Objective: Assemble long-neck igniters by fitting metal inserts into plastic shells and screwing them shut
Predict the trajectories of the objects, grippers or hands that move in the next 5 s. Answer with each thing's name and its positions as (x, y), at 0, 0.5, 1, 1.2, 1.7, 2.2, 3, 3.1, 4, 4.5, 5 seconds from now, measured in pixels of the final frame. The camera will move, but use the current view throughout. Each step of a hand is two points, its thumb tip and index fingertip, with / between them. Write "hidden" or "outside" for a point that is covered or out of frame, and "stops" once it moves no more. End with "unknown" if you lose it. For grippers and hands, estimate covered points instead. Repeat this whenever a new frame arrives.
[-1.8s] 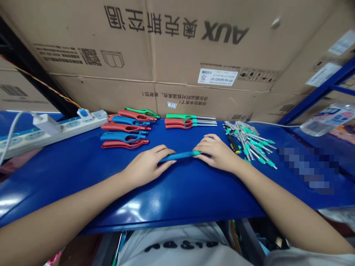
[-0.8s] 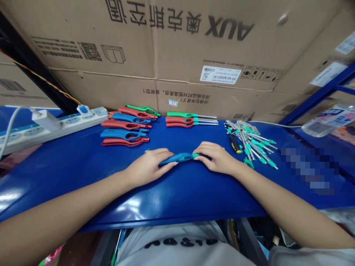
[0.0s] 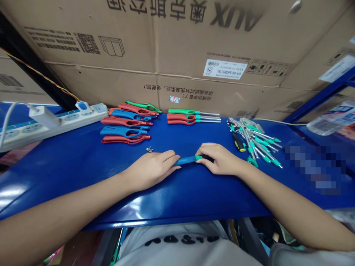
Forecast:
metal insert with green fitting: (200, 157) (209, 153) (217, 155) (220, 153) (220, 151) (230, 155) (219, 156) (219, 156) (219, 156) (220, 156) (206, 157)
black and yellow screwdriver: (237, 140) hidden hidden hidden (234, 128) (195, 140) (168, 137) (169, 136) (169, 137) (175, 133) (199, 132)
small metal screw: hidden hidden hidden hidden hidden hidden hidden hidden (145, 148) (149, 142) (171, 145)
left hand: (179, 168)/(179, 159) (177, 165)/(184, 155) (176, 166)/(181, 155) (177, 165)/(180, 155) (178, 167)/(182, 156) (179, 172)/(187, 161) (177, 174)/(185, 163) (177, 174)/(185, 163) (178, 174)/(186, 163) (178, 174)/(187, 163) (176, 150)/(176, 141)
right hand: (198, 161)/(197, 162) (205, 157)/(208, 155) (221, 145)/(220, 143) (231, 139)/(233, 134) (230, 130)/(230, 125) (197, 135)/(193, 143) (169, 135)/(171, 135) (170, 134)/(171, 134) (172, 134)/(173, 134) (179, 127)/(179, 128) (206, 120)/(204, 126)

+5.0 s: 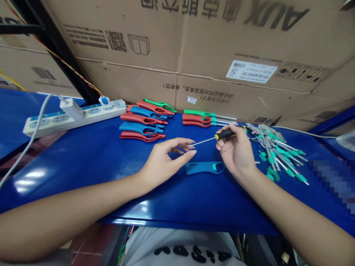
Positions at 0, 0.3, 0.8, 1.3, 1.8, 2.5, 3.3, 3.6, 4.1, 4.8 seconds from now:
black and yellow screwdriver: (221, 135) (222, 135) (225, 135) (227, 136) (229, 140) (223, 148) (226, 148) (222, 151) (224, 153) (222, 155)
small metal screw: (190, 146) (191, 148) (192, 150) (193, 153) (192, 158) (193, 166) (197, 171) stops
left hand: (196, 152)/(195, 143) (194, 151)/(194, 148) (194, 153)/(195, 153) (194, 156)/(194, 156) (194, 160)/(195, 161) (193, 168)/(193, 169) (197, 187)/(203, 165) (194, 181)/(202, 167) (194, 180)/(203, 168) (194, 181)/(200, 171)
right hand: (229, 124)/(225, 130) (229, 123)/(225, 130) (234, 122)/(228, 129) (237, 123)/(232, 131) (229, 132)/(227, 136) (218, 155)/(219, 124) (211, 157)/(240, 126) (207, 160)/(231, 134) (208, 160)/(236, 138) (206, 163)/(234, 140)

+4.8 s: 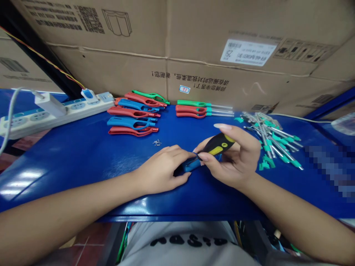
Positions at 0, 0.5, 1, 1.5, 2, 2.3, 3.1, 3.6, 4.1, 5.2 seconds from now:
black and yellow screwdriver: (214, 146) (204, 141) (203, 137) (199, 142) (201, 143) (198, 145) (226, 123) (223, 127) (215, 133) (191, 138)
small metal screw: (189, 166) hidden hidden hidden hidden hidden (190, 153) (189, 156) (188, 162) hidden
left hand: (189, 174)/(195, 164) (189, 173)/(195, 164) (188, 173)/(191, 168) (190, 173)/(192, 167) (190, 174)/(191, 161) (189, 173)/(189, 162) (191, 156)/(193, 157) (192, 158)/(191, 158) (193, 173)/(193, 155) (192, 172)/(190, 165)
right hand: (199, 156)/(226, 128) (198, 156)/(204, 121) (200, 150)/(199, 115) (189, 155)/(192, 129) (190, 154)/(197, 126) (188, 156)/(194, 130) (220, 124)/(241, 92) (216, 130)/(235, 98) (203, 141)/(222, 111) (192, 148)/(178, 123)

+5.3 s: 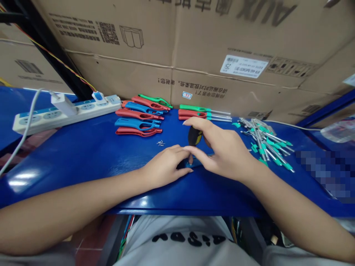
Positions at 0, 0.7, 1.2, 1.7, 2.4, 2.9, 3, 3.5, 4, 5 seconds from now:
black and yellow screwdriver: (194, 137) (201, 135) (200, 137) (200, 139) (206, 143) (204, 140) (202, 140) (208, 141) (205, 141) (201, 137)
right hand: (189, 148)/(182, 125) (195, 143)/(191, 114) (205, 138)/(191, 114) (205, 136)/(189, 118) (201, 146)/(196, 131) (214, 138)/(196, 122) (209, 137)/(194, 123) (198, 143)/(197, 130) (207, 141)/(198, 125) (209, 134)/(192, 120)

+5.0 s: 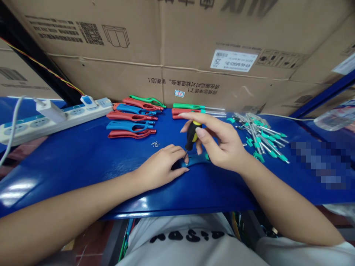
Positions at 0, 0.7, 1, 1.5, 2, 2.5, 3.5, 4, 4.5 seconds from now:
black and yellow screwdriver: (191, 136) (193, 137) (199, 140) (193, 142) (193, 136) (191, 138) (188, 144) (189, 143) (191, 140)
right hand: (199, 132)/(181, 119) (200, 135)/(182, 120) (189, 140)/(187, 129) (197, 139)/(182, 124) (201, 134)/(182, 118) (198, 136)/(178, 123) (195, 139)/(175, 130) (196, 139)/(177, 131) (191, 143)/(181, 131)

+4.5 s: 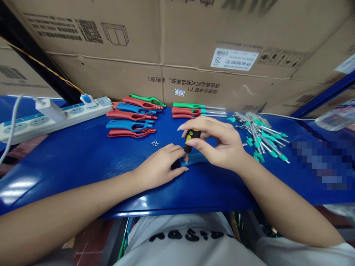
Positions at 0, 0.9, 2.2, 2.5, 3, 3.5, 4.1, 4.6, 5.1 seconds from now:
black and yellow screwdriver: (190, 140) (189, 143) (192, 139) (192, 139) (190, 138) (186, 144) (187, 146) (189, 143) (188, 147)
right hand: (190, 142)/(180, 130) (190, 145)/(181, 136) (195, 136)/(181, 126) (198, 135)/(180, 122) (198, 134)/(177, 125) (193, 141)/(174, 129) (188, 146)/(173, 139) (187, 144)/(180, 139) (186, 150)/(177, 143)

